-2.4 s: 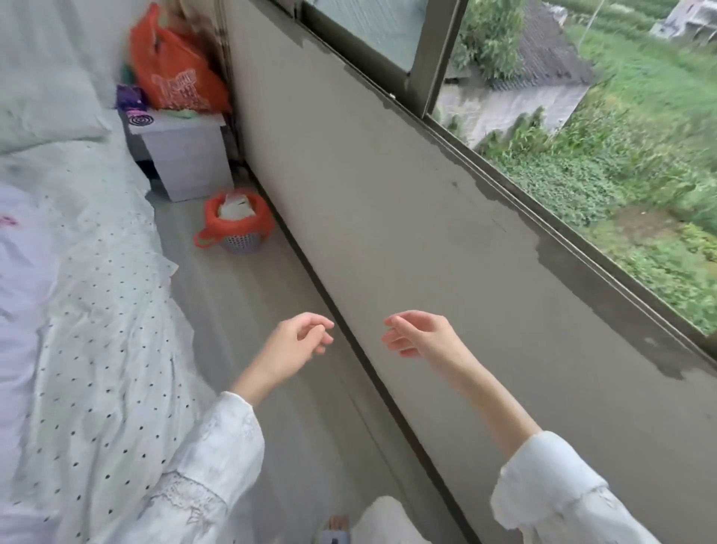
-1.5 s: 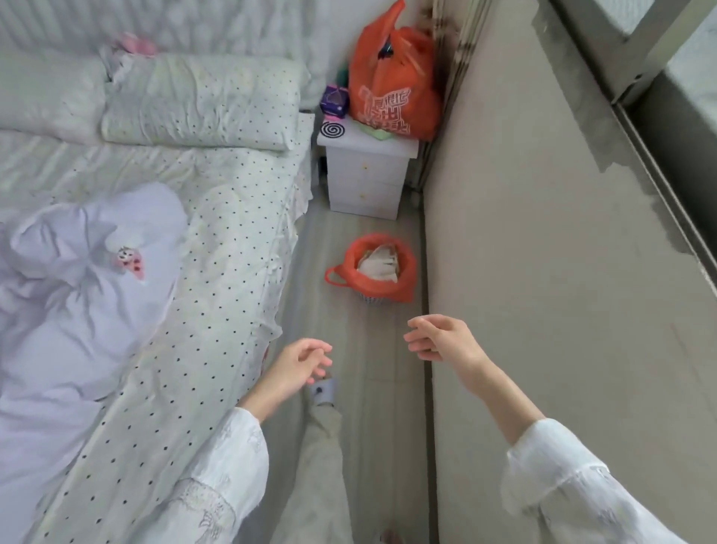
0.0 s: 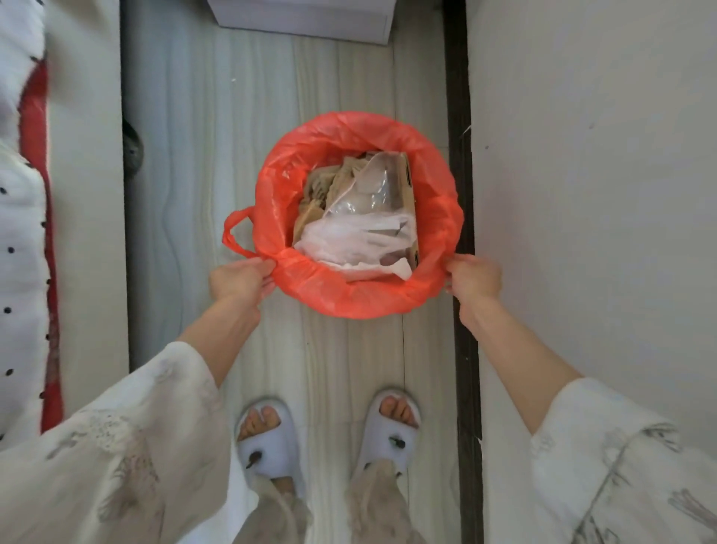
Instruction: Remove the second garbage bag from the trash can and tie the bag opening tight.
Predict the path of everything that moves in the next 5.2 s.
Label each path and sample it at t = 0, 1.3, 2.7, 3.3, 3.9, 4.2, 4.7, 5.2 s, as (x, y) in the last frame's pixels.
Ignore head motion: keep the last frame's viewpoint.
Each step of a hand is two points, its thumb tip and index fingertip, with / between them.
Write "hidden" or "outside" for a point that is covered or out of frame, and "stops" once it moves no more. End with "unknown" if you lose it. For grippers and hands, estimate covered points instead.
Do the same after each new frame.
red plastic garbage bag: (358, 215) (362, 220) (391, 157) hidden hidden hidden hidden outside
left hand: (273, 262)/(267, 260) (271, 275)/(264, 263) (250, 144)/(253, 151) unknown
right hand: (443, 262)/(438, 257) (455, 277)/(453, 273) (567, 103)/(543, 134) unknown

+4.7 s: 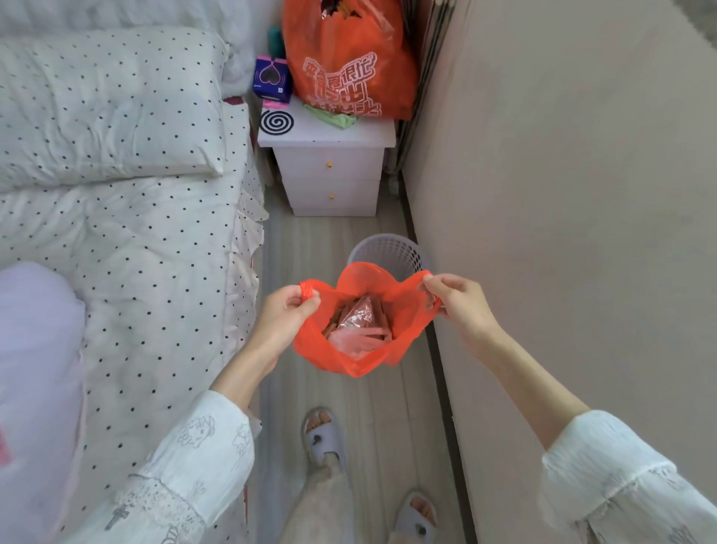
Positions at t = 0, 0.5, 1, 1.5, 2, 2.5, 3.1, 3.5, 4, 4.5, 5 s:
red plastic garbage bag: (361, 321) (362, 404) (355, 389) (358, 401) (356, 402) (359, 403) (352, 401) (353, 404) (356, 404) (357, 405) (358, 414)
left hand: (320, 297)/(322, 290) (333, 373)/(334, 376) (344, 346)/(338, 339) (345, 351)/(337, 335) (335, 360)/(319, 357) (338, 368)/(340, 367) (298, 360)/(311, 370) (298, 361)/(310, 370) (331, 372)/(320, 354) (321, 368)/(335, 373) (314, 370)/(324, 383)
right hand: (422, 277)/(418, 294) (397, 347)/(396, 359) (377, 329)/(378, 337) (374, 351)/(386, 343) (390, 358)/(383, 369) (403, 355)/(393, 369) (390, 353)/(380, 359) (403, 355)/(391, 370) (373, 371)/(381, 359) (397, 362)/(391, 378) (393, 366)/(389, 384)

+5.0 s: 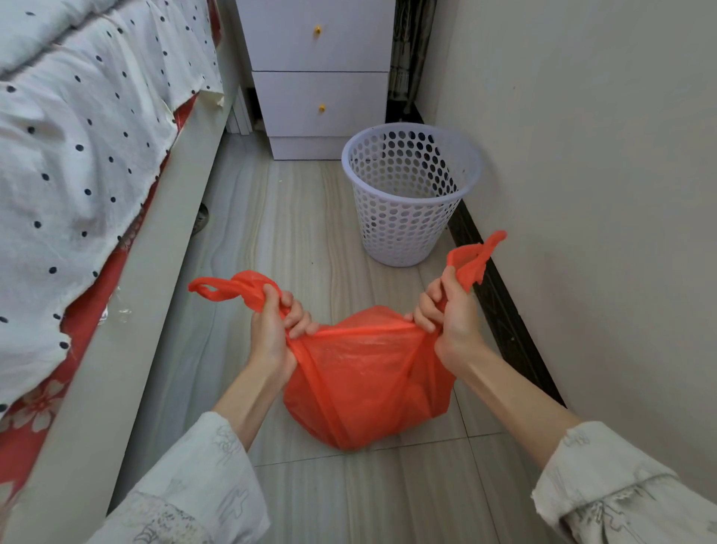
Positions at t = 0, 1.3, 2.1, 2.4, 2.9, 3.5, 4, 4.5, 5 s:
red plastic garbage bag: (367, 377) (370, 409) (368, 409) (366, 408) (366, 399) (367, 395) (378, 396) (384, 397) (386, 397)
left hand: (268, 279)/(287, 302) (358, 329)/(353, 351) (343, 335)/(347, 340) (363, 334)/(372, 340) (332, 301)/(338, 282) (294, 262)/(304, 280) (219, 319)/(234, 329) (225, 299)/(246, 312) (332, 329)/(350, 327)
right hand: (442, 262)/(436, 297) (379, 318)/(391, 339) (376, 334)/(389, 357) (402, 316)/(402, 333) (395, 297)/(393, 291) (414, 275)/(419, 291) (490, 324)/(493, 330) (510, 339)/(501, 346) (446, 345)/(430, 350)

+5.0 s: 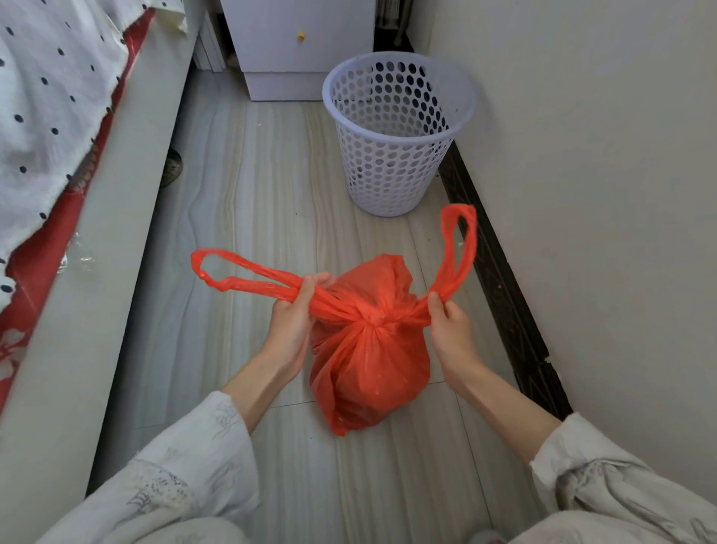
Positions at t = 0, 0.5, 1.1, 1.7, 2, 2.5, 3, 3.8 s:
red plastic garbage bag: (371, 343) (378, 336) (384, 349) (359, 376) (356, 379) (360, 389) (377, 365) (366, 360)
left hand: (315, 276)/(333, 275) (310, 258)/(322, 284) (307, 275)/(315, 296) (315, 259)/(320, 286) (330, 251)/(347, 255) (345, 343)/(341, 309) (352, 307)/(343, 329) (374, 321)/(366, 351)
right hand: (432, 292)/(416, 297) (450, 284)/(454, 288) (453, 288)/(451, 299) (365, 301)/(363, 315) (329, 343)/(334, 337) (365, 304)/(362, 337) (400, 283)/(396, 312) (382, 326)/(386, 330)

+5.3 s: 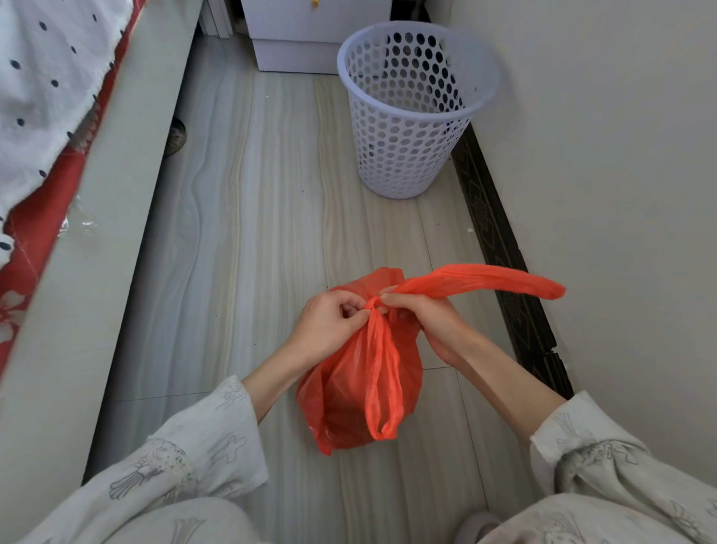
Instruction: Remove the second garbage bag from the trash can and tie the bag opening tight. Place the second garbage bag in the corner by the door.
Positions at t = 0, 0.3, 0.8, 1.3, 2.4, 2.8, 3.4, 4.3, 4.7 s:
red plastic garbage bag: (362, 361) (368, 351) (371, 340) (367, 338) (374, 331) (405, 267) hidden hidden hidden
left hand: (371, 311)/(371, 314) (369, 314)/(369, 315) (358, 297)/(358, 294) (369, 308)/(376, 294) (356, 309)/(356, 313) (355, 247)/(355, 270) unknown
right hand: (379, 302)/(377, 298) (379, 299)/(373, 288) (380, 299)/(374, 293) (385, 302)/(379, 295) (399, 275)/(408, 282) (431, 187)/(441, 198) unknown

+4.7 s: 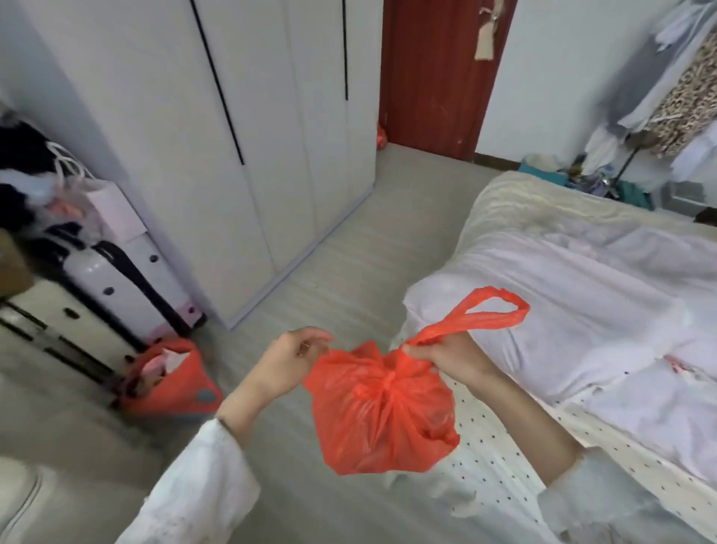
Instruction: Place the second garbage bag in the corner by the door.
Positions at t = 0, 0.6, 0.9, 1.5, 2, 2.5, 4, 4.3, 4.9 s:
red plastic garbage bag: (383, 409) (307, 227) (329, 163) (377, 104) (420, 76) (425, 64) (362, 113) (359, 128) (360, 104)
left hand: (321, 344)/(335, 341) (281, 196)/(291, 199) (305, 143)/(312, 147) (363, 94)/(368, 97) (404, 72)/(407, 76) (414, 60)/(415, 65) (361, 109)/(362, 110) (361, 126)/(362, 126) (365, 107)/(365, 109)
right hand: (402, 349)/(404, 351) (312, 190)/(314, 190) (337, 137)/(338, 131) (390, 85)/(391, 88) (424, 64)/(424, 66) (425, 57)/(425, 58) (364, 110)/(363, 111) (362, 124)/(362, 125) (366, 103)/(366, 107)

